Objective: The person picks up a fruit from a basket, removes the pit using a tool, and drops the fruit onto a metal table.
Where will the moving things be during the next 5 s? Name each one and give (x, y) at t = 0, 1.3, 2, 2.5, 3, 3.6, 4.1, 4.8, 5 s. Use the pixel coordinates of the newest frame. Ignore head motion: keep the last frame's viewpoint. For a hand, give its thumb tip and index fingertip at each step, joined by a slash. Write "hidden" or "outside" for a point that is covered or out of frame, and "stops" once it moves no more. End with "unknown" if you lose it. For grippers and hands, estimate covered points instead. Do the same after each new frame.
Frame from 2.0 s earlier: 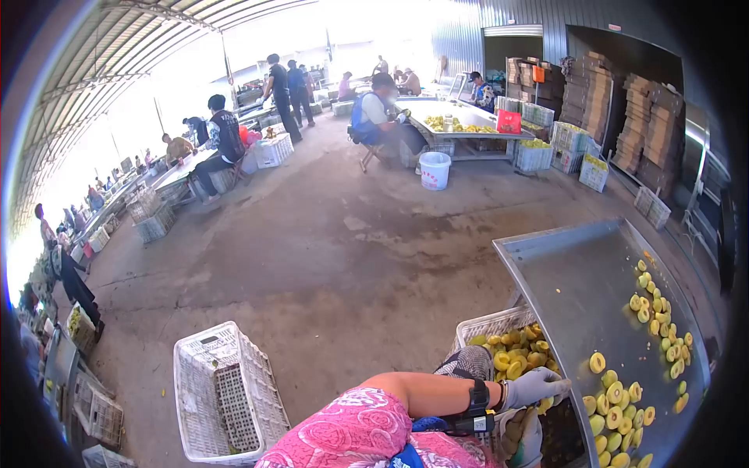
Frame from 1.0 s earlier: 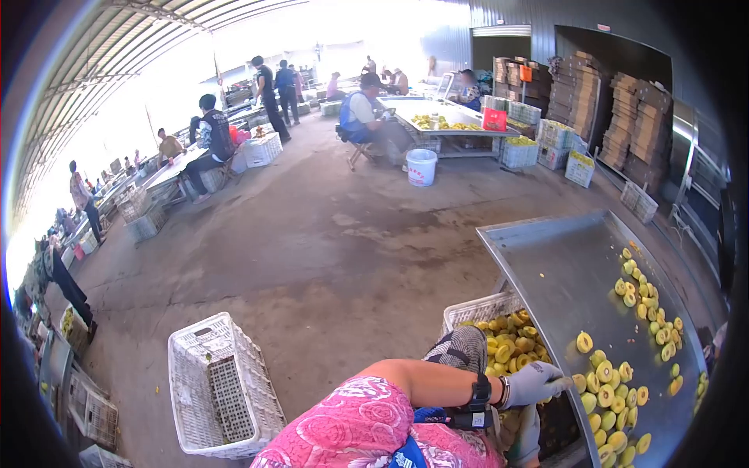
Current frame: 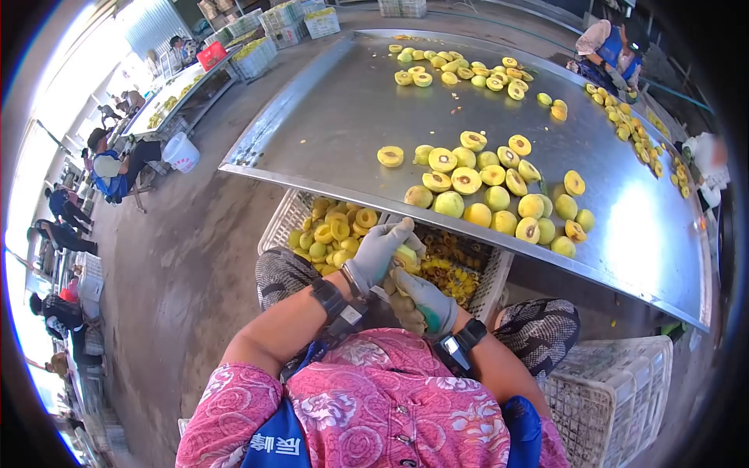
pitting tool with wooden handle: (398, 278) (415, 241) (423, 237) (418, 248) (401, 268) (415, 253) (410, 286) (422, 234) (427, 231)
yellow peach half: (391, 156) (398, 171) (414, 224) (414, 229) (400, 242) hidden hidden hidden hidden
yellow peach half: (418, 197) (418, 197) (418, 197) (418, 197) (418, 197) (422, 196) (405, 181) (406, 217) (412, 224)
left hand: (407, 221)/(416, 243) (406, 175)/(402, 163) (399, 197)/(419, 202) (405, 192)/(426, 216) (389, 203)/(412, 229) (429, 202)/(411, 179) (398, 174)/(409, 168) (390, 201)/(406, 195) (399, 208)/(412, 202)
right hand: (400, 268)/(389, 292) (414, 239)/(403, 253) (417, 241)/(417, 240) (414, 250)/(405, 260) (411, 255)/(397, 278) (420, 248)/(404, 259) (411, 286)/(418, 282) (417, 244)/(425, 234) (418, 240)/(422, 229)

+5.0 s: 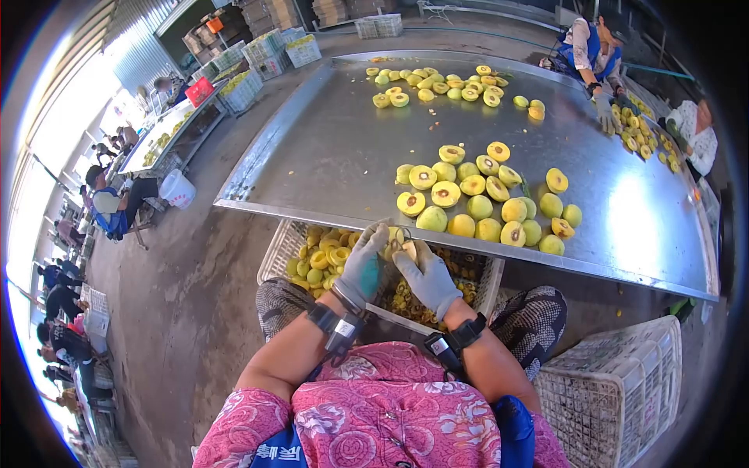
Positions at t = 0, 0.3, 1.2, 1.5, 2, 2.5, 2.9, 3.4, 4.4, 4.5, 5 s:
pitting tool with wooden handle: (407, 247) (422, 241) (400, 255) (398, 257) (398, 261) (390, 283) (383, 287) (401, 270) (421, 247) (422, 248) (415, 256)
yellow peach half: (394, 242) (410, 241) (391, 243) (392, 243) (393, 245) (390, 258) (355, 251) hidden hidden hidden hidden
yellow peach half: (411, 202) (411, 202) (411, 202) (411, 202) (411, 202) (411, 202) (411, 202) (411, 199) (415, 233) (415, 236) (414, 240)
left hand: (379, 228)/(392, 221) (397, 243)/(410, 225) (367, 223)/(397, 226) (372, 218)/(396, 228) (376, 214)/(398, 228) (384, 222)/(400, 250) (337, 220)/(356, 235) (404, 205)/(389, 176) (395, 217)/(411, 215) (396, 220)/(412, 217) (395, 222)/(415, 223)
right hand: (399, 256)/(404, 245) (408, 252)/(408, 249) (394, 262)/(400, 259) (392, 266)/(399, 259) (391, 266)/(385, 274) (392, 270)/(383, 294) (395, 276)/(385, 299) (410, 264)/(395, 279) (418, 253)/(409, 261) (418, 254)/(411, 260) (407, 260)/(403, 261)

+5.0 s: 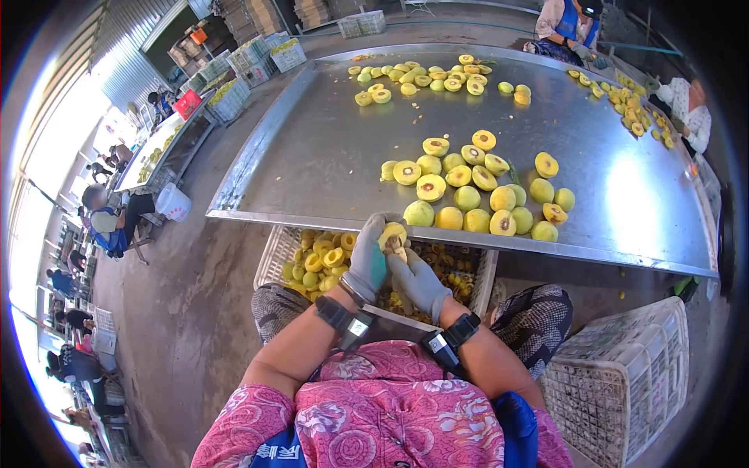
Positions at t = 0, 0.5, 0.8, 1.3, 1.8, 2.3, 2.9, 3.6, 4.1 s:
pitting tool with wooden handle: (400, 253) (386, 266) (380, 279) (374, 287) (398, 283) (406, 260) (402, 258) (390, 275) (384, 241)
yellow peach half: (392, 238) (386, 251) (376, 256) (336, 244) hidden hidden hidden hidden hidden
green-yellow peach half: (419, 214) (419, 214) (419, 214) (419, 214) (422, 210) (391, 215) (388, 240) (379, 263) (377, 221)
left hand: (377, 220)/(397, 220) (378, 218)/(397, 240) (367, 223)/(389, 247) (319, 222)/(335, 225) (432, 219)/(411, 198) (375, 205)/(391, 197) (367, 216)/(392, 222) (380, 228)/(392, 246) (361, 216)/(373, 209)
right hand: (391, 258)/(389, 258) (384, 269)/(380, 286) (384, 268)/(377, 293) (384, 274)/(374, 297) (393, 270)/(387, 288) (413, 251)/(396, 269) (396, 268)/(406, 259) (386, 284)/(398, 271) (377, 247)/(370, 254)

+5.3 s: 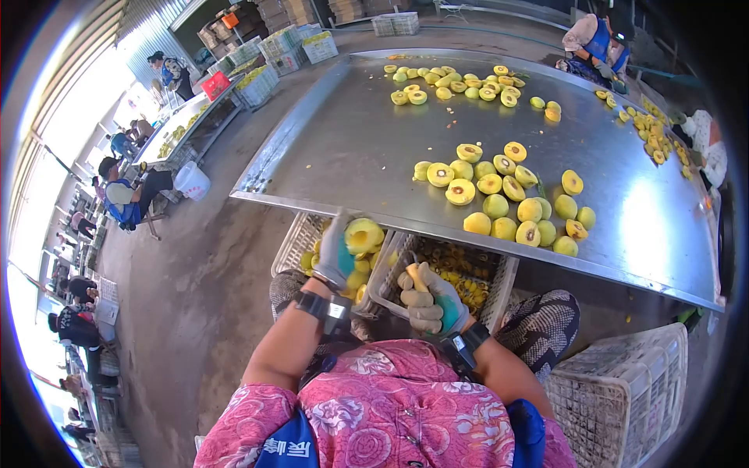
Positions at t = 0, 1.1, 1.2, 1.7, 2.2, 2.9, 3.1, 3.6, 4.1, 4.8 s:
pitting tool with wooden handle: (417, 276) (465, 251) (461, 240) (432, 248) (425, 251) (419, 258) hidden hidden hidden hidden
yellow peach half: (460, 192) (457, 187) (432, 189) (419, 236) (419, 237) (418, 241) (420, 241) (391, 245) (371, 247) (391, 258)
left hand: (346, 211)/(366, 216) (456, 186)/(451, 176) (424, 181)/(431, 177) (405, 215)/(417, 209) (401, 209)/(421, 218) (404, 214)/(421, 228) (407, 220)/(412, 224) (379, 219)/(392, 225) (381, 235)/(379, 231) (396, 233)/(397, 243)
right hand: (426, 263)/(411, 284) (469, 243)/(451, 254) (462, 244)/(446, 256) (429, 254)/(433, 246) (420, 255)/(421, 248) (416, 266)/(405, 274) (414, 265)/(402, 265) (392, 263)/(383, 278) (385, 263)/(379, 289) (394, 268)/(383, 291)

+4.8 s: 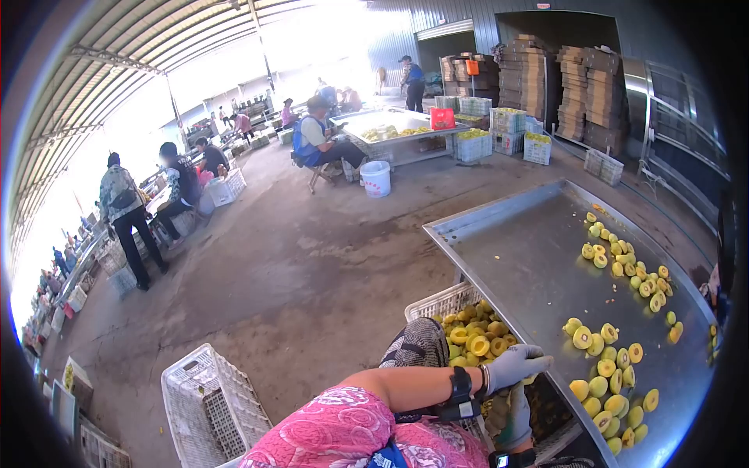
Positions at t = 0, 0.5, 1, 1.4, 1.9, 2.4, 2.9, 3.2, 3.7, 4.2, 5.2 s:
pitting tool with wooden handle: hidden hidden hidden (505, 397) (536, 396) (593, 403) (583, 398) (567, 392) (554, 391) (538, 399) (534, 392)
yellow peach half: (529, 377) (520, 384) (517, 386) (517, 383) hidden hidden hidden hidden hidden hidden hidden
orange-yellow peach half: (579, 390) (579, 390) (579, 390) (579, 390) (579, 390) (583, 390) (580, 362) (560, 370) (552, 377) (548, 388) hidden
left hand: (549, 363)/(540, 369) (543, 374)/(531, 380) (534, 366)/(532, 376) (528, 359)/(530, 369) (510, 329)/(511, 326) (587, 403)/(591, 377) (583, 358)/(592, 352) (565, 353)/(571, 356) (559, 361)/(569, 366) (568, 366)/(557, 388) (581, 332)/(585, 307)
right hand: (523, 384)/(502, 394) (520, 387)/(501, 400) (512, 391)/(498, 407) (514, 393)/(497, 404) (539, 398)/(520, 405) (591, 408)/(576, 405) (580, 403)/(565, 403) (562, 398)/(551, 400) (552, 392)/(539, 393) (543, 397)/(523, 406) (536, 394)/(520, 403)

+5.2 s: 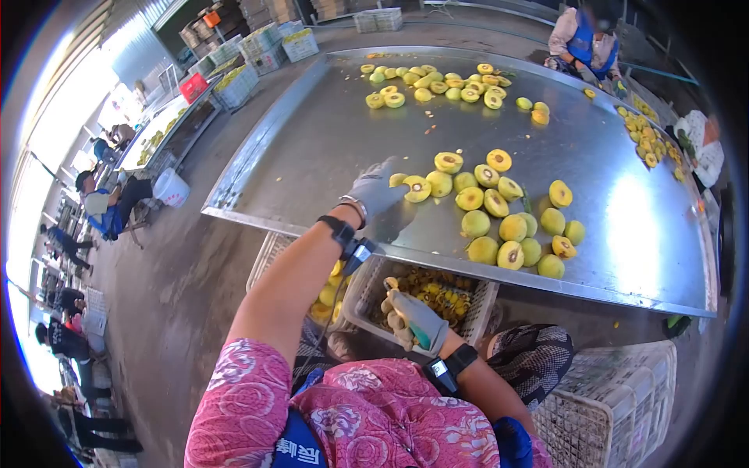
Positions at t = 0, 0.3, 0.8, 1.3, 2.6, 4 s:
pitting tool with wooden handle: (393, 290) (405, 288) (394, 295) (406, 279) (400, 293) (373, 322)
yellow peach half: (417, 188) (416, 204) (382, 230) (393, 264) (390, 281) (372, 293)
green-yellow peach half: (398, 181) (400, 196) (406, 228) stops
left hand: (402, 189)/(390, 161) (417, 210)/(414, 184) (365, 207)/(387, 211) (375, 247)/(394, 240) (392, 254)/(403, 264) (352, 255)/(380, 278)
right hand: (395, 292)/(389, 310) (399, 297)/(400, 308) (392, 304)/(392, 313) (404, 285)/(393, 292) (393, 304)/(405, 295) (383, 308)/(369, 336)

